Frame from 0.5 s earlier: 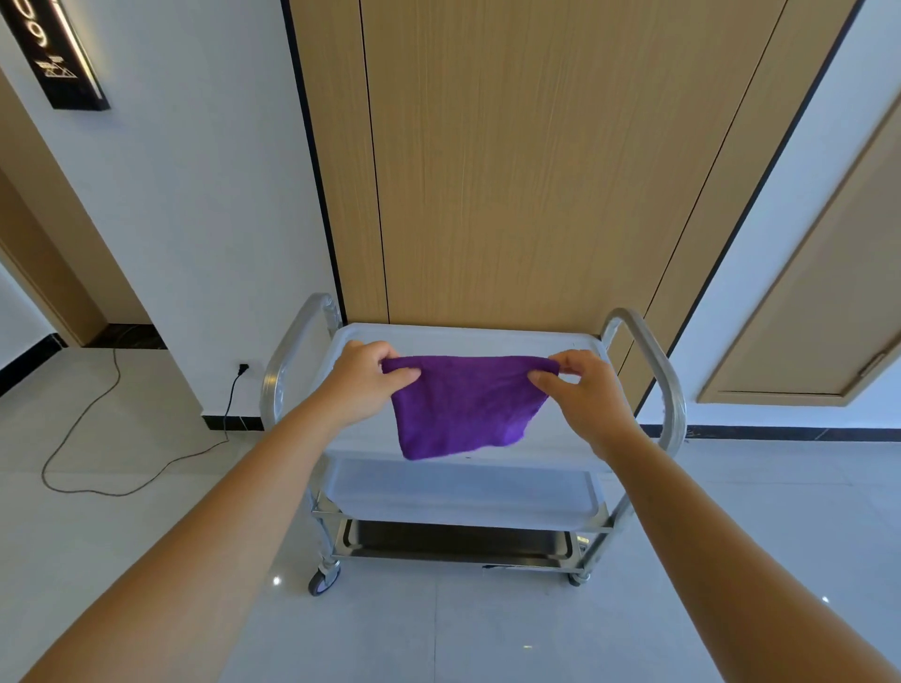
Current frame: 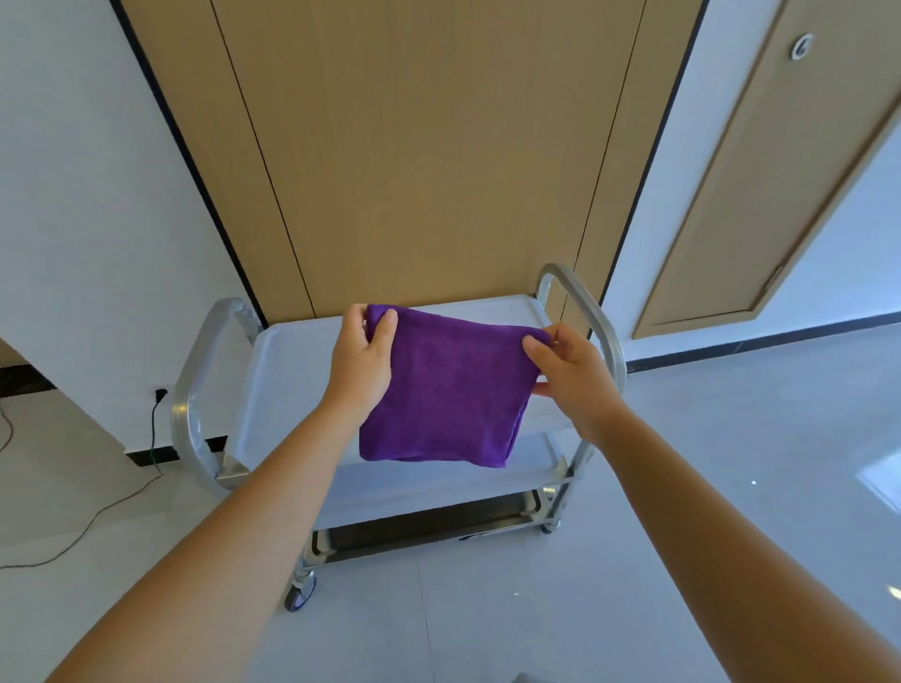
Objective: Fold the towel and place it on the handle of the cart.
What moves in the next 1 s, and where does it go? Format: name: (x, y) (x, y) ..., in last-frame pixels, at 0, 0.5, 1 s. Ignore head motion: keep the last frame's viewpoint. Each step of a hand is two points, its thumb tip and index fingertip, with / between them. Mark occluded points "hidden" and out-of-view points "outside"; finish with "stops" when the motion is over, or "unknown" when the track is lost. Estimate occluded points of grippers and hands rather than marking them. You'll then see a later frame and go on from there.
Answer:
purple towel: (448, 387) (576, 320) (608, 302)
left hand: (389, 306)/(389, 323) (556, 258)/(550, 268) (607, 251)/(599, 259)
right hand: (526, 338)/(523, 344) (634, 322)/(630, 326) (650, 310)/(646, 312)

